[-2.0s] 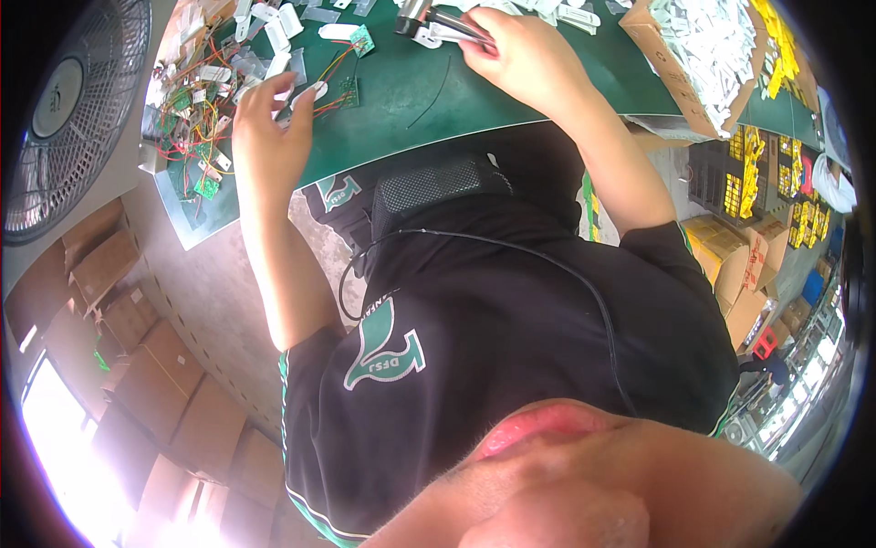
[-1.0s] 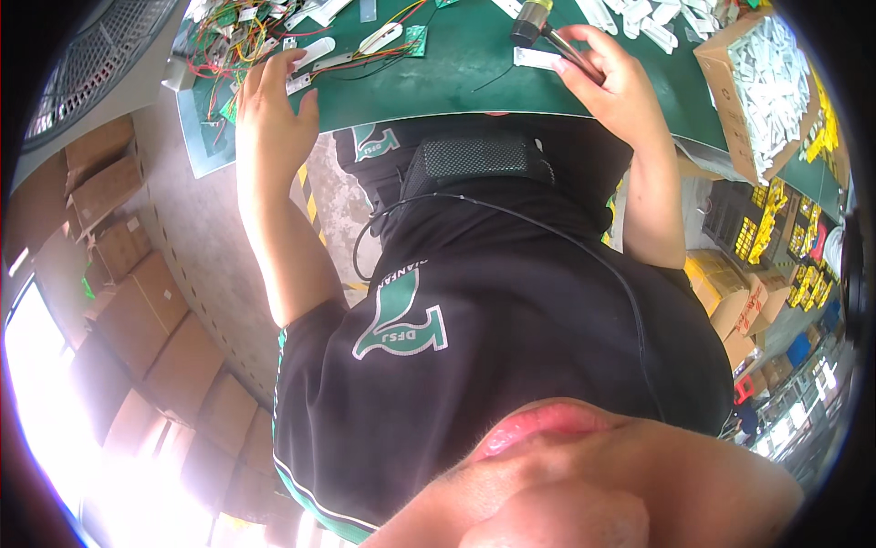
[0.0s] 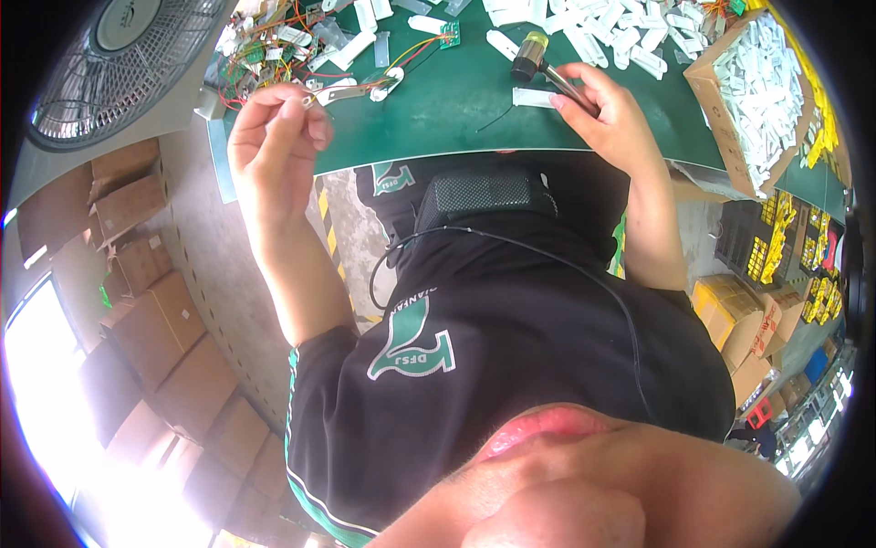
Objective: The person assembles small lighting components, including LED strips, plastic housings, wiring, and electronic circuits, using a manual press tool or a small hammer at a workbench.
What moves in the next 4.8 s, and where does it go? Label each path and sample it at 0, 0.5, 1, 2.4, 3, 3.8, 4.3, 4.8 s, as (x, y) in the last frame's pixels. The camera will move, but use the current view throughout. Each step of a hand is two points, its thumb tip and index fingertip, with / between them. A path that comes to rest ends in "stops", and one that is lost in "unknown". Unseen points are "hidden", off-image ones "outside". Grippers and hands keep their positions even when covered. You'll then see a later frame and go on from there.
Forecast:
small hammer with black and yellow head: (546, 70) (546, 71) (563, 79) (531, 86) (535, 78) (555, 94) (559, 96) (553, 93)
LED strip with wires and green circuit board: (307, 101) (268, 63) (508, 100) (511, 120) (515, 119) (528, 118) (526, 97) (523, 95)
left hand: (306, 109)/(303, 88) (211, 102)/(225, 86) (480, 103)/(494, 81) (486, 131)/(491, 124) (469, 126)/(487, 105) (494, 120)/(491, 107) (501, 111)/(503, 83) (500, 110)/(503, 84)
right hand: (555, 102)/(558, 85) (553, 101)/(555, 84) (538, 121)/(532, 95) (532, 122)/(528, 110) (533, 114)/(533, 115) (543, 117)/(546, 120) (546, 99)/(561, 102) (544, 98)/(558, 94)

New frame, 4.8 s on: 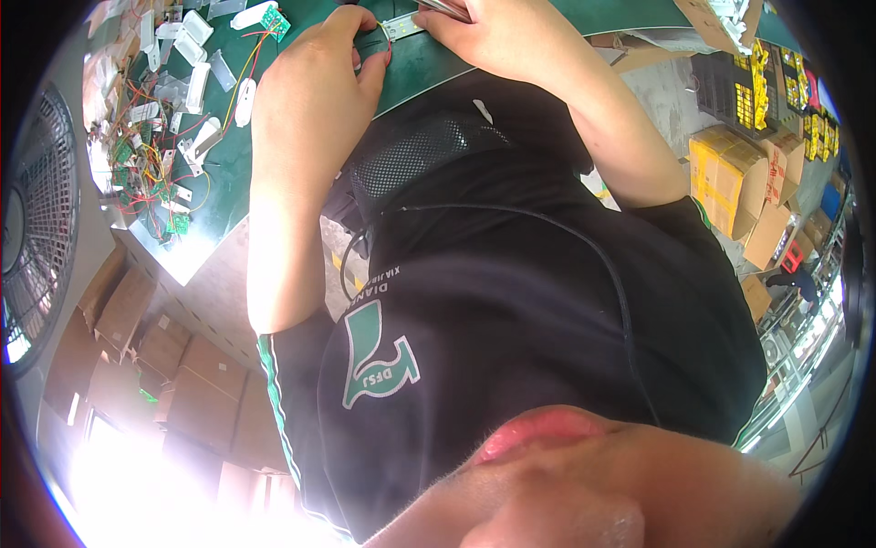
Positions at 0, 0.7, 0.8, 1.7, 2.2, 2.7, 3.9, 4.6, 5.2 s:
small hammer with black and yellow head: (439, 5) (456, 8) (458, 8) outside outside outside outside outside outside
white plastic housing: (404, 27) (404, 20) (406, 18) (408, 10) (408, 12) (405, 11) (414, 16) stops
left hand: (386, 55)/(374, 24) (385, 51)/(380, 13) (385, 49)/(381, 12) (388, 40)/outside (384, 27)/(374, 14) (371, 29)/(360, 37) (388, 31)/(388, 13) (378, 40)/(381, 18) (387, 36)/(380, 26)
right hand: (431, 16)/(448, 4) (434, 9)/outside (434, 5)/outside (429, 3)/(454, 3) (426, 11)/(449, 5) (426, 12)/(444, 5) (437, 11)/(467, 9) (428, 14)/(458, 1) (426, 18)/outside

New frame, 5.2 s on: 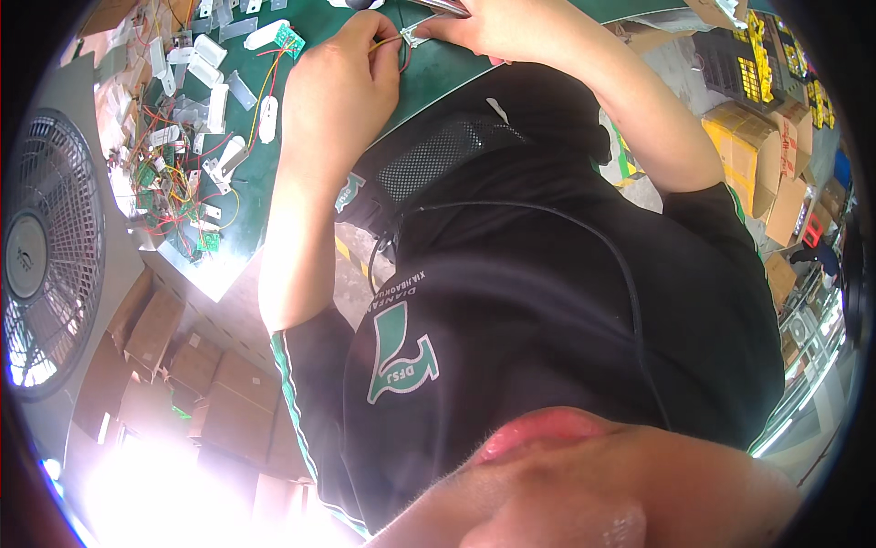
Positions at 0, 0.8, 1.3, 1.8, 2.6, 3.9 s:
small hammer with black and yellow head: (433, 3) (432, 4) (433, 9) (354, 3) (346, 1) hidden
left hand: (397, 47)/(389, 39) (372, 41)/(370, 19) (403, 63)/(401, 49) (416, 66)/(410, 61) (408, 68)/(408, 59) (412, 112)/(427, 59)

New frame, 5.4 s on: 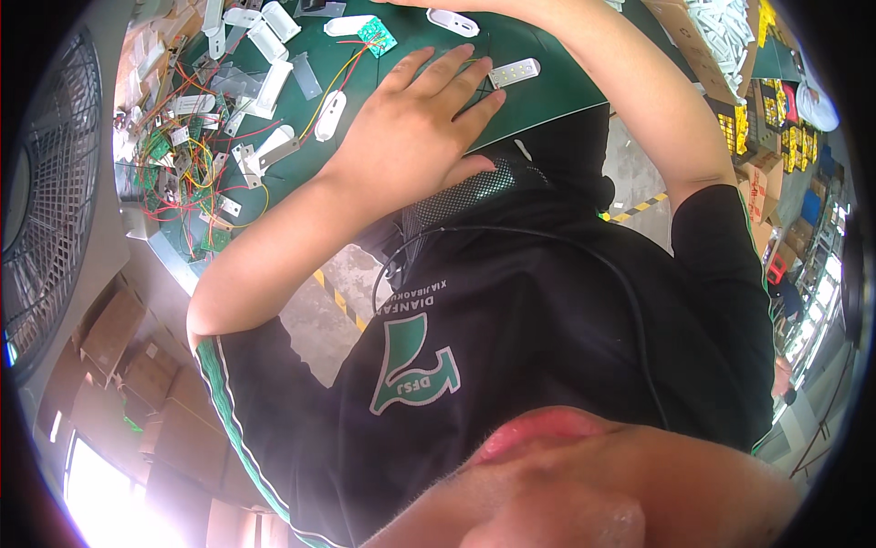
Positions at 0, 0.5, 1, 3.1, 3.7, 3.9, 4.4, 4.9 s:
small hammer with black and yellow head: hidden hidden (552, 46) (600, 80) (557, 57) (550, 55) (550, 56) (542, 61)
right hand: outside outside (542, 71)/(531, 45) (559, 55)/(564, 46) (536, 80)/(544, 39) (534, 83)/(536, 35) (533, 81)/(535, 34) (516, 68)/(537, 36)

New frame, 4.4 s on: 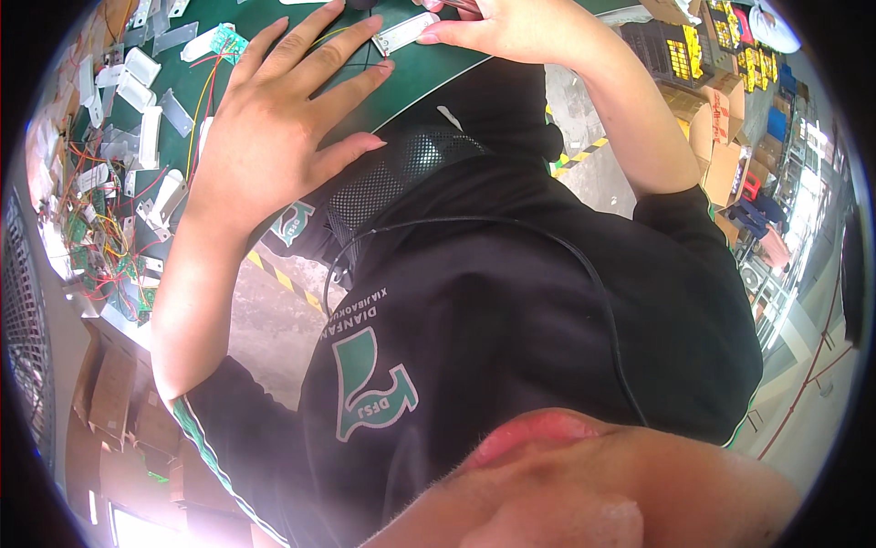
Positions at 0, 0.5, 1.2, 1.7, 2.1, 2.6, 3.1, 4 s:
small hammer with black and yellow head: (449, 3) (439, 11) (338, 6) (337, 7) (337, 9) hidden hidden hidden
white plastic housing: (407, 33) (397, 39) (395, 44) (394, 45) (395, 45) (390, 47) (383, 38) (378, 34)
LED strip with wires and green circuit board: (402, 34) (392, 41) (391, 45) (391, 45) (392, 47) (387, 47) (379, 38) (378, 33)
left hand: (366, 138)/(399, 64) (362, 137)/(396, 68) (363, 138)/(392, 70) (371, 138)/(392, 68) (370, 132)/(394, 71) (371, 113)/(368, 89) (355, 78)/(350, 69) (372, 80)/(374, 77)
right hand: (435, 35)/outside (408, 26)/outside (406, 30)/outside (406, 30)/outside (405, 29)/outside (405, 26)/outside (404, 16)/outside (405, 18)/outside

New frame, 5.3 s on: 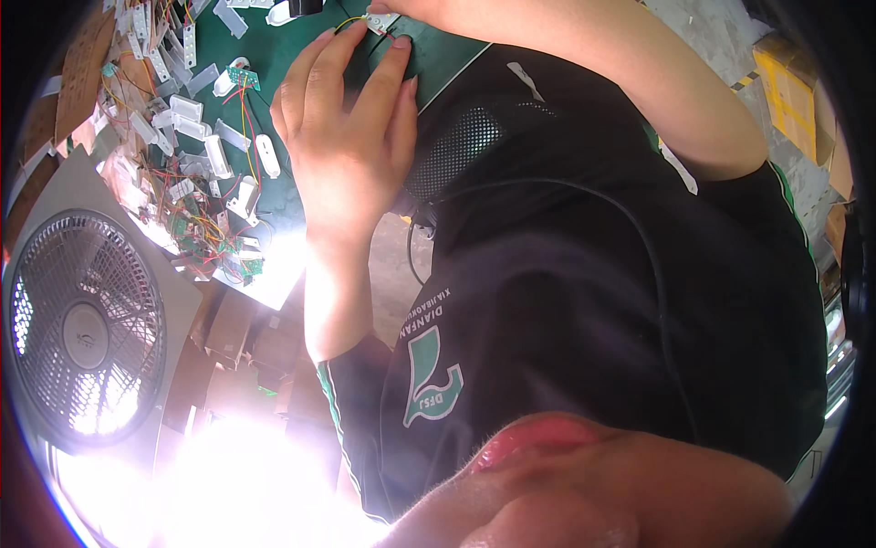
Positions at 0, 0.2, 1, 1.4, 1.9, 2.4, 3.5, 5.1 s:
small hammer with black and yellow head: (307, 5) (308, 6) (307, 2) (309, 1) (308, 1) (309, 4) outside outside
white plastic housing: (385, 21) (386, 20) (384, 18) (385, 19) (385, 19) (384, 19) (404, 1) (401, 3)
LED strip with wires and green circuit board: (382, 22) (383, 21) (381, 19) (382, 21) (382, 21) (381, 21) (400, 3) (395, 7)
left hand: (405, 84)/(407, 49) (404, 83)/(407, 47) (410, 91)/(407, 35) (389, 82)/(396, 39) (387, 79)/(398, 38) (399, 79)/(410, 35) (423, 86)/(420, 31) (417, 77)/(423, 28)

